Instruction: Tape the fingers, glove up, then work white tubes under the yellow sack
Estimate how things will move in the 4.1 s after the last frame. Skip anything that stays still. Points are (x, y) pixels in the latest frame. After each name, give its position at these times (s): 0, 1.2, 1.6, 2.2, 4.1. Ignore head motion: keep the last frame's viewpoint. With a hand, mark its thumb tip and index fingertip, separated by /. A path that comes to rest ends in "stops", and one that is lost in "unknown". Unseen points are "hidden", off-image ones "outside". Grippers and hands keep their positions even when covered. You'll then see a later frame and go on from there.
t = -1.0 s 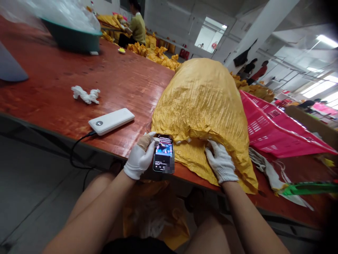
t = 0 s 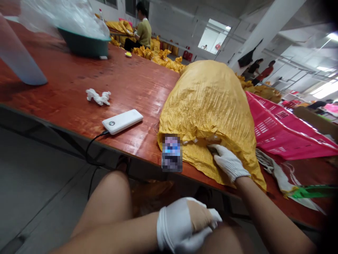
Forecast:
right hand: (214, 152)/(209, 146) (208, 223)/(199, 210) unknown

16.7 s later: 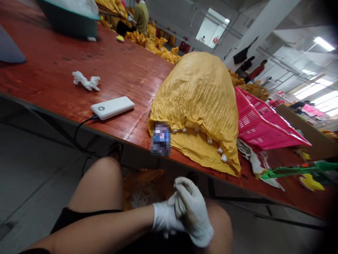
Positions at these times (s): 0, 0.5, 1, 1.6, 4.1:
right hand: (176, 184)/(175, 184) (175, 174)/(174, 172) (219, 158)/(220, 154) (225, 157)/(227, 155) (213, 148)/(215, 144)

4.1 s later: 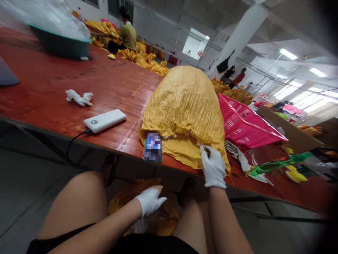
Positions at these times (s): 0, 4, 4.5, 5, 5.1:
right hand: (202, 151)/(204, 147) (172, 176)/(170, 174) (196, 150)/(197, 147) (202, 140)/(210, 144) (202, 140)/(209, 143)

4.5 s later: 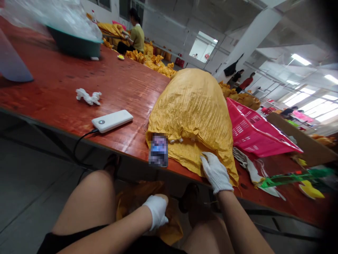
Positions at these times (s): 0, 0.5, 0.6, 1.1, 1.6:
left hand: (166, 222)/(166, 208) (168, 231)/(164, 214) (168, 233)/(163, 218) (171, 231)/(166, 217) (172, 230)/(167, 217)
right hand: (204, 157)/(204, 153) (210, 146)/(217, 150) (210, 145)/(216, 149) (209, 152)/(213, 151) (203, 145)/(205, 148)

